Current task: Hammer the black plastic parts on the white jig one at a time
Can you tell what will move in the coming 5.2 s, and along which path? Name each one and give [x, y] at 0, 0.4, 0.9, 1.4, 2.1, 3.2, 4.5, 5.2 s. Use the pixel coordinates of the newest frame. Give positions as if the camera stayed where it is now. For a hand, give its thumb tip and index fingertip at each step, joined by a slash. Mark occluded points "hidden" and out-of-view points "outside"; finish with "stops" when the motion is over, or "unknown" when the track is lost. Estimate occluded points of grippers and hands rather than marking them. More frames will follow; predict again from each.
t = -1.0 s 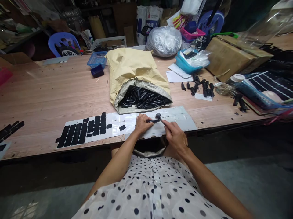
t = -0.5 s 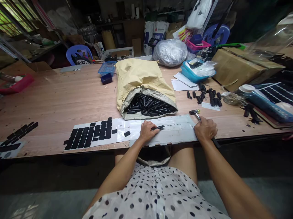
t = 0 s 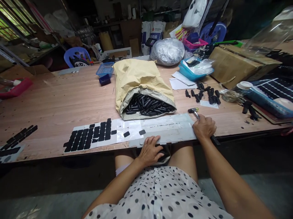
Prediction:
small hammer: [197, 116] [196, 117] [196, 117] [195, 116] [196, 116] [163, 131] [193, 116] [192, 116]
black plastic part: hidden hidden hidden [156, 128] [156, 127] [156, 127] [161, 145] hidden
left hand: [163, 155]/[163, 150] [135, 116]/[137, 113] [131, 115]/[132, 115] [157, 130]/[156, 126] [154, 129]/[155, 127] [155, 130]/[157, 128] [158, 146]/[158, 143] [134, 114]/[136, 112]
right hand: [197, 120]/[197, 116] [196, 120]/[196, 116] [196, 120]/[196, 116] [196, 120]/[196, 116] [197, 120]/[196, 116] [167, 136]/[161, 130] [193, 119]/[193, 115] [192, 119]/[192, 115]

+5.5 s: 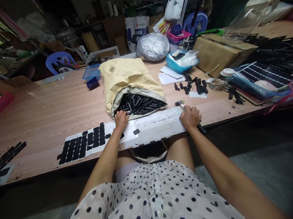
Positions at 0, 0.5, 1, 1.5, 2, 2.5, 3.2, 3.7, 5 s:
small hammer: [183, 108] [183, 108] [170, 118] [156, 129] [162, 125] [183, 109] [181, 109] stops
left hand: [127, 116]/[128, 115] [149, 127]/[150, 125] [151, 128]/[152, 126] [151, 128]/[152, 127] [150, 128]/[152, 126] [151, 128]/[150, 127] [155, 138]/[155, 136] [147, 95]/[149, 95] [158, 107]/[158, 104]
right hand: [184, 112]/[184, 108] [184, 111]/[183, 108] [172, 122]/[168, 116] [161, 133]/[155, 126] [167, 128]/[161, 122] [185, 112]/[182, 108] [182, 112]/[181, 108] stops

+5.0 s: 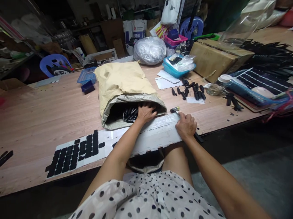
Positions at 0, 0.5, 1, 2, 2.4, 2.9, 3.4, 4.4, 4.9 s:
small hammer: [179, 114] [179, 114] [180, 114] [180, 114] [181, 114] [181, 114] [181, 114] [154, 143] [154, 140]
black plastic part: hidden hidden hidden [123, 141] [124, 141] [138, 146] [145, 138] stops
bunch of black plastic parts: [133, 114] [131, 116] [135, 122] stops
left hand: [155, 112]/[155, 108] [145, 118]/[147, 111] [130, 127]/[125, 117] [152, 153]/[156, 146] [120, 143]/[120, 135] [136, 147]/[137, 144] [143, 140]/[144, 137] [146, 140]/[146, 137] [145, 140]/[146, 137]
right hand: [180, 119]/[179, 114] [180, 118]/[179, 113] [180, 118]/[180, 113] [181, 119]/[180, 113] [182, 118]/[181, 113] [182, 119]/[181, 113] [182, 118]/[180, 113] [158, 148]/[151, 139] [158, 147]/[150, 139]

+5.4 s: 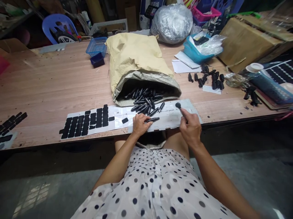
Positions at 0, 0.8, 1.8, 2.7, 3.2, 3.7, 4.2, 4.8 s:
small hammer: [183, 113] [190, 109] [190, 108] [190, 109] [189, 109] [189, 108] [182, 116] [163, 121]
black plastic part: hidden hidden [155, 122] [153, 121] [152, 114] [151, 117] stops
left hand: [151, 122]/[151, 119] [149, 133]/[150, 129] [152, 125]/[153, 122] [143, 116]/[144, 112] [149, 117]/[152, 114] [150, 119]/[150, 116] stops
right hand: [183, 117]/[179, 109] [191, 113]/[190, 108] [191, 113]/[189, 107] [191, 113]/[189, 108] [189, 112]/[188, 107] [190, 112]/[188, 107] [182, 118]/[180, 113] [165, 125]/[159, 118]

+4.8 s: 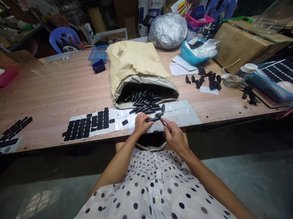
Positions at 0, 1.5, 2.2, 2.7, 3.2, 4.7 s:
small hammer: [163, 122] [189, 108] [189, 108] [188, 108] [188, 108] [161, 122]
black plastic part: [152, 120] [162, 140] hidden hidden hidden hidden
black plastic part: [134, 111] [134, 111] [134, 111] [133, 110] [151, 121] [151, 120]
left hand: [151, 121]/[151, 119] [159, 140]/[160, 137] [150, 140]/[153, 140] [131, 112]/[133, 110] [151, 122]/[153, 120] [152, 122]/[153, 120]
right hand: [165, 126]/[159, 119] [189, 111]/[187, 106] [189, 112]/[188, 107] [188, 111]/[188, 106] [188, 111]/[188, 106] [164, 126]/[158, 119]

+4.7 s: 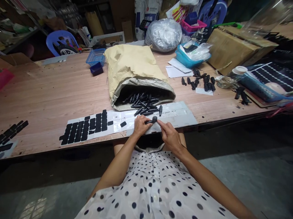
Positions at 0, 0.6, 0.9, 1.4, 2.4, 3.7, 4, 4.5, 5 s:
small hammer: [159, 123] [189, 108] [188, 108] [188, 108] [188, 108] [187, 108] [187, 108] [187, 108] [169, 120]
black plastic part: [138, 112] [138, 112] [138, 112] [138, 112] [138, 112] [137, 112] [138, 113] [149, 121] [150, 121]
left hand: [151, 123]/[152, 121] [151, 124]/[151, 122] [151, 124]/[152, 122] [150, 124]/[151, 122] [151, 127]/[151, 125] [137, 113]/[138, 112] [138, 116]/[138, 114] [149, 123]/[149, 121] [150, 123]/[151, 121]
right hand: [162, 127]/[156, 120] [190, 111]/[187, 106] [189, 111]/[187, 106] [189, 111]/[188, 106] [189, 111]/[188, 106] [188, 111]/[186, 106] [188, 111]/[187, 106] [188, 111]/[186, 106] [170, 122]/[166, 115]

